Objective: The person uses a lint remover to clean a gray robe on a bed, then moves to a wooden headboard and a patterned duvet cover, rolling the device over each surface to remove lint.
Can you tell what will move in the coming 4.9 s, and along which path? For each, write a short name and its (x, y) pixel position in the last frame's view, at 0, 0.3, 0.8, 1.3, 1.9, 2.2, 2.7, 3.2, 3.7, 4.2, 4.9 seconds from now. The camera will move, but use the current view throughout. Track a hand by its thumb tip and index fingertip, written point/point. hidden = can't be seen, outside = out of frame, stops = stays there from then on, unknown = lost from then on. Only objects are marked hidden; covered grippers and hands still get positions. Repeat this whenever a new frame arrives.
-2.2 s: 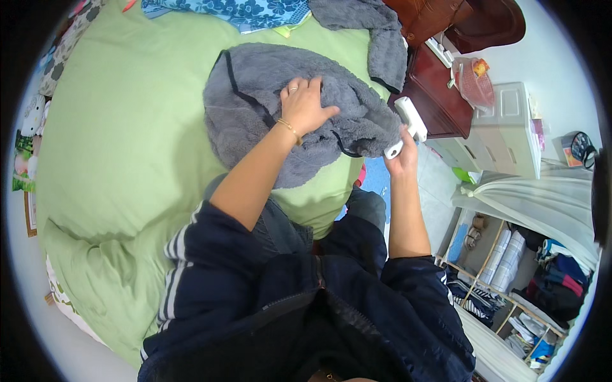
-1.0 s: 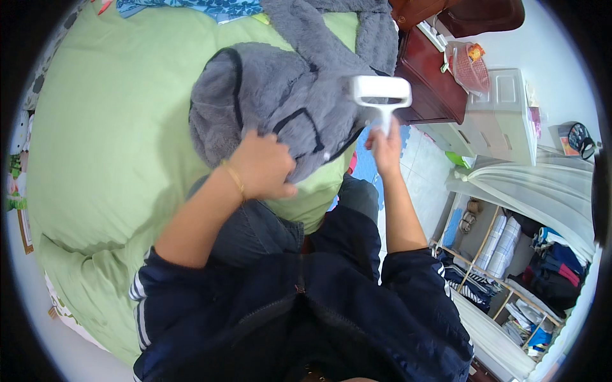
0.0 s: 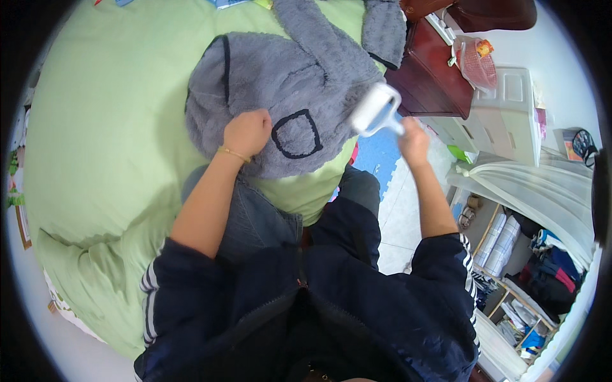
white lint roller: (380, 112) (304, 140) (410, 144) (263, 98) (363, 93) (323, 86) (321, 74) (362, 141) (277, 152) (399, 170) (377, 140)
gray fleece robe top with black trim: (282, 100) (280, 98) (278, 101) (286, 112) (277, 102) (272, 100) (274, 102) (276, 104) (279, 98) (280, 99) (195, 121)
left hand: (268, 121)/(265, 123) (268, 135)/(271, 124) (304, 138)/(308, 130) (241, 95)/(242, 100) (230, 98)/(225, 103) (226, 91)/(220, 102) (216, 96)/(212, 99) (224, 84)/(223, 89) (265, 104)/(249, 97) (253, 80)/(244, 72) (167, 154)/(167, 146)
right hand: (401, 129)/(402, 127) (338, 137)/(334, 134) (410, 166)/(414, 163) (301, 105)/(299, 95) (393, 92)/(392, 91) (360, 85)/(354, 81) (356, 68)/(352, 68) (388, 151)/(389, 151) (303, 169)/(308, 161) (392, 189)/(393, 192) (345, 164)/(357, 154)

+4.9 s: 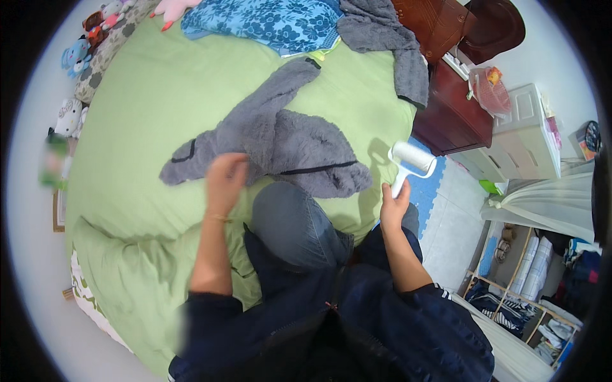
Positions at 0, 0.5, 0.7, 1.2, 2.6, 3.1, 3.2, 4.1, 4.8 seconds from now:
white lint roller: (410, 163) (331, 143) (321, 129) (520, 1) (360, 17) (394, 21) (353, 28) outside outside
gray fleece robe top with black trim: (268, 141) (261, 130) (263, 131) (270, 69) (209, 134) (233, 131) (237, 150) (201, 108) (225, 96)
left hand: (241, 166)/(242, 159) (264, 149)/(263, 141) (239, 114)/(233, 114) (122, 8)/(106, 19) (183, 137)/(189, 104) (134, 151)/(134, 117) (168, 147)/(175, 116) (92, 150)/(80, 124) (120, 12)/(145, 6)
right hand: (386, 186)/(395, 178) (319, 184)/(312, 166) (316, 177)/(310, 163) outside (281, 131)/(286, 65) (341, 91)/(343, 61) (296, 124)/(294, 81) outside (177, 30)/outside

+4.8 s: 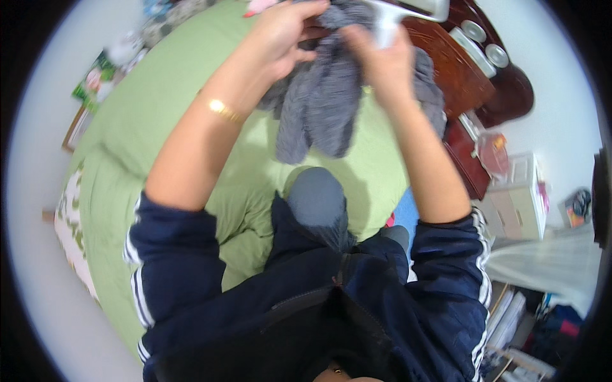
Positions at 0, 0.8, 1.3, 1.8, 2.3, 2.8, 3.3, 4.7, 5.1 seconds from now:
white lint roller: (405, 10) (429, 4) (429, 130) (446, 152) (413, 117) (333, 223) (434, 176) (399, 123) (382, 158)
gray fleece robe top with black trim: (323, 86) (329, 93) (298, 99) (296, 105) stops
gray fleece pants: (428, 88) (428, 88) (428, 88) (428, 88) (419, 81) (405, 115) (379, 142) (365, 138) (337, 154)
left hand: (320, 2)/(332, 10) (299, 81)/(300, 37) (317, 36)/(295, 9) (309, 157)/(297, 135) (305, 162)/(289, 141) (309, 153)/(303, 131) (337, 141)/(323, 130) (217, 164)/(225, 163) (235, 157)/(247, 159)
right hand: (344, 37)/(363, 28) (395, 54)/(394, 19) (415, 128)/(416, 133) (424, 154)/(431, 152) (408, 135)/(411, 131) (350, 260)/(345, 251) (413, 179)/(417, 180) (396, 126)/(391, 128) (388, 175)/(374, 167)

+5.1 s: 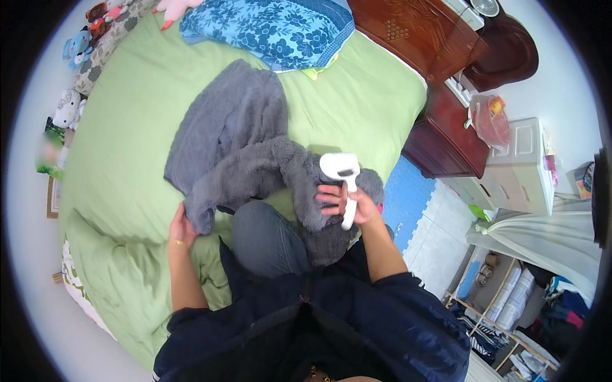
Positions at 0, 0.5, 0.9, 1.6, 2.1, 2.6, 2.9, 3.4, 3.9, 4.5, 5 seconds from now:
white lint roller: (342, 171) (296, 208) (362, 192) (486, 202) (457, 91) (299, 126) (210, 151) (346, 102) (395, 86) (374, 130) (410, 99)
gray fleece pants: (292, 167) (288, 172) (279, 182) (293, 201) (339, 125) (331, 114) (335, 123) (324, 129) (329, 125) (333, 132) (327, 126)
left hand: (181, 202)/(197, 197) (194, 197)/(204, 192) unknown
right hand: (351, 194)/(334, 182) (297, 228)/(296, 218) (342, 213)/(348, 212) (445, 220)/(460, 199) (443, 107)/(447, 99) (313, 138)/(313, 125) (232, 141)/(231, 140) (366, 94)/(364, 94) (404, 76)/(406, 77) (396, 125)/(395, 124) (423, 104)/(423, 100)

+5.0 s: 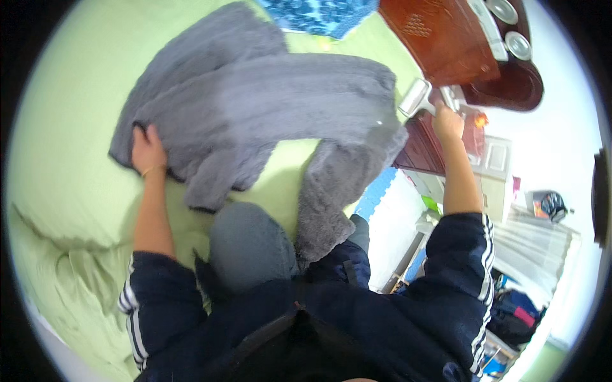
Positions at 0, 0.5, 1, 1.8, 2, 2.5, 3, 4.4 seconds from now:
white lint roller: (417, 99) (195, 123) (386, 100) (423, 111) (395, 138) (375, 134) (404, 98) (358, 123)
gray fleece pants: (320, 107) (310, 106) (305, 104) (320, 112) (316, 110) (330, 111) (333, 112) (318, 104)
left hand: (148, 128)/(134, 129) (144, 129)/(137, 124) (147, 127)/(136, 124) (136, 132)/(126, 128) (134, 130)/(124, 126) (134, 128)/(120, 127) (132, 133)/(117, 132) (142, 129)/(127, 128)
right hand: (429, 109)/(430, 105) (235, 111)/(229, 108) (412, 106)/(410, 99) (433, 125)/(437, 126) (393, 155)/(395, 164) (367, 143)/(364, 148) (401, 103)/(397, 108) (353, 136)/(353, 142)

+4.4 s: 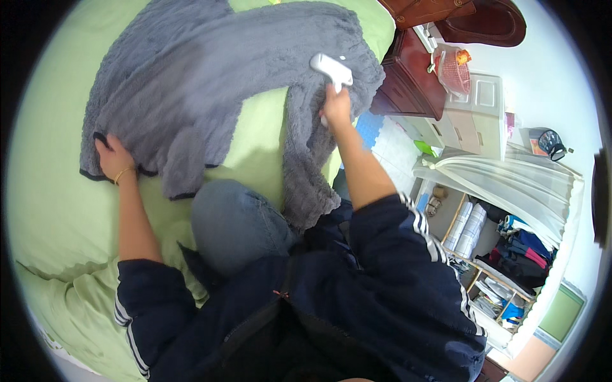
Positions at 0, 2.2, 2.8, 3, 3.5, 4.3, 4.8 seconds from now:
white lint roller: (332, 72) (492, 67) (252, 128) (143, 158) (285, 112) (290, 99) (287, 104)
gray fleece pants: (282, 59) (246, 1) (301, 84) (298, 87) (295, 78) (276, 72) (276, 72)
left hand: (110, 134)/(97, 138) (49, 185)/(40, 162) (115, 164)/(110, 166) (96, 178)/(99, 172) (133, 166)/(125, 166) (213, 148)/(199, 120) unknown
right hand: (328, 86)/(330, 93) (468, 64)/(468, 60) (276, 140)/(276, 125) (184, 141)/(175, 136) (313, 109)/(307, 105) (288, 123)/(303, 109) (250, 143)/(241, 139)

